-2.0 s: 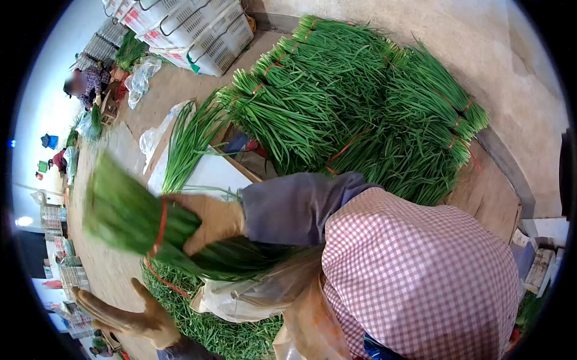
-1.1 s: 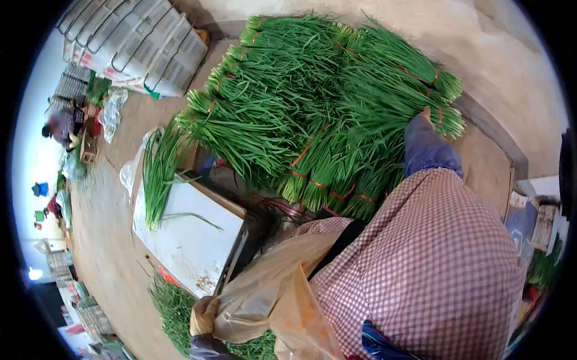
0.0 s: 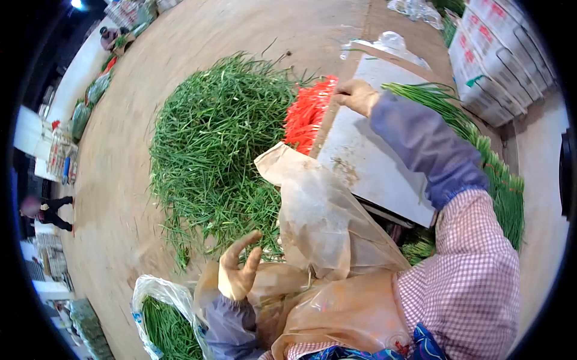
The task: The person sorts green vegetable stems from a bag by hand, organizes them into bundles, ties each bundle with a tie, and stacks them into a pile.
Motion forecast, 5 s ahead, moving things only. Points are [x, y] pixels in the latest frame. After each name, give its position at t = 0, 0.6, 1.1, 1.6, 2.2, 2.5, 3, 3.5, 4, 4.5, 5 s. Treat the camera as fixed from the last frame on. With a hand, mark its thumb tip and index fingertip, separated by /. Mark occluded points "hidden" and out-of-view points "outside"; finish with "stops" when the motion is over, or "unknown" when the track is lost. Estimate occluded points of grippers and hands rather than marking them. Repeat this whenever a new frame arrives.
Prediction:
red plastic tie strip: hidden [293, 113] [353, 103] [368, 139] stops
small loose bunch of chives: [428, 99] [428, 99] [428, 100] [429, 101] [427, 77] [386, 100] hidden hidden hidden [392, 111] [392, 111]
white plastic bag of chives with blue print: [170, 326] [170, 326] [170, 326] [170, 326] [170, 326] [170, 326] [170, 326] outside [178, 344] [168, 335] [190, 336]
left hand: [263, 251]/[257, 234] [265, 256]/[260, 241] [262, 249]/[256, 234] [276, 225]/[268, 210] [279, 254]/[272, 237] [235, 303]/[225, 288] outside outside [147, 329]/[141, 323] [153, 312]/[142, 307] [154, 315]/[144, 306]
right hand: [334, 100]/[336, 98] [305, 119]/[306, 115] [376, 49]/[367, 63] [398, 115]/[396, 81] [423, 90]/[423, 75] [375, 92]/[367, 75] [171, 351]/[167, 347] [143, 330]/[144, 329] [140, 301]/[132, 305] [142, 295]/[133, 298] [158, 288]/[147, 289]

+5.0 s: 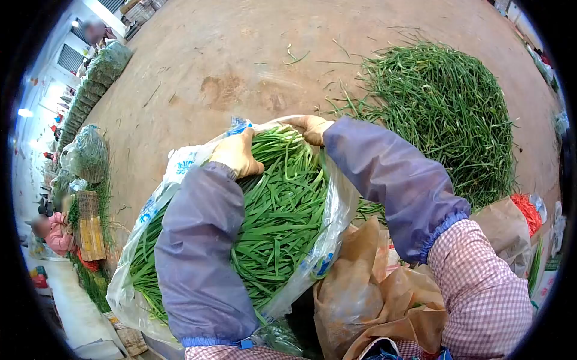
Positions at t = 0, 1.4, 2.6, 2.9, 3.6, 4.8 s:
white plastic bag of chives with blue print: [243, 229] [219, 221] stops
large untied handful of chives: [281, 166] [213, 199] [517, 213] [511, 309] [472, 339] [400, 304]
left hand: [263, 170]/[252, 136] [244, 232]/[207, 188] [105, 255]/[104, 242] unknown
right hand: [298, 143]/[278, 123] [178, 216]/[177, 174] unknown

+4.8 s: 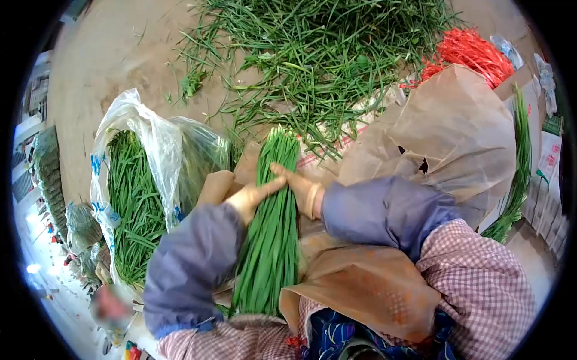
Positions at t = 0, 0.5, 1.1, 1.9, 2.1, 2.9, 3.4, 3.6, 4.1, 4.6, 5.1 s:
large untied handful of chives: [270, 220] [260, 185] [229, 278] [232, 282] [228, 281] [233, 277] [246, 274] [251, 271] [228, 318] [259, 270] [273, 271]
left hand: [283, 184]/[291, 191] [278, 191]/[265, 162] [277, 320]/[271, 308] [270, 327]/[265, 305] [266, 327]/[260, 295] [273, 324]/[269, 305] [284, 320]/[274, 306] [285, 319]/[267, 295] [255, 315]/[215, 299] [259, 302]/[223, 304] [268, 307]/[236, 301]
right hand: [271, 165]/[262, 184] [243, 146]/[247, 140] [214, 203]/[200, 174] [244, 211]/[232, 201] [296, 91]/[287, 63] [269, 190]/[259, 184] [221, 194]/[215, 180] [243, 200]/[193, 182] [211, 338]/[195, 326] [328, 159]/[324, 120] [274, 251]/[277, 247]

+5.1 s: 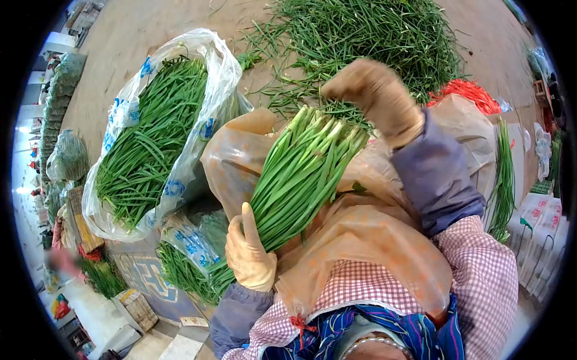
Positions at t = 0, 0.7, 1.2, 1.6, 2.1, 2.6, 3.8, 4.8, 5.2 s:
large untied handful of chives: [293, 184] [281, 198] [285, 186] [288, 180] [285, 181] [295, 189] [327, 159] [336, 122] [331, 123]
left hand: [261, 246]/[244, 201] [269, 252]/[250, 206] [272, 249]/[252, 207] [274, 250]/[250, 210] [273, 246]/[243, 209] [290, 259]/[258, 221] [335, 136]/[340, 123] [189, 193]/[165, 152] [214, 216]/[207, 204]
right hand: [349, 80]/[346, 89] [314, 137]/[319, 136] [321, 128]/[322, 125] [410, 53]/[411, 39] [353, 156]/[354, 161] [324, 117]/[290, 132] [370, 61]/[348, 49] [441, 41]/[431, 30] [434, 45]/[426, 37]

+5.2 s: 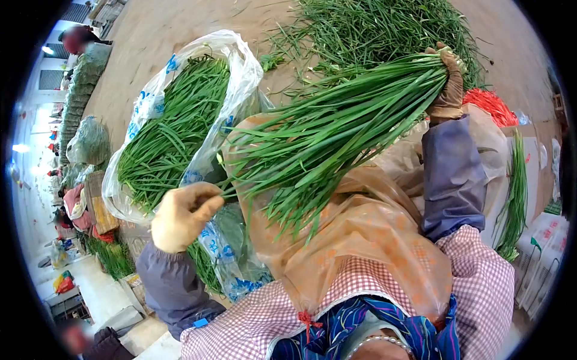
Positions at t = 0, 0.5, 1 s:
large untied handful of chives: [343, 126] [355, 123] [373, 127]
left hand: [224, 203]/[219, 193] [341, 158]/[338, 166] [383, 109]/[380, 107]

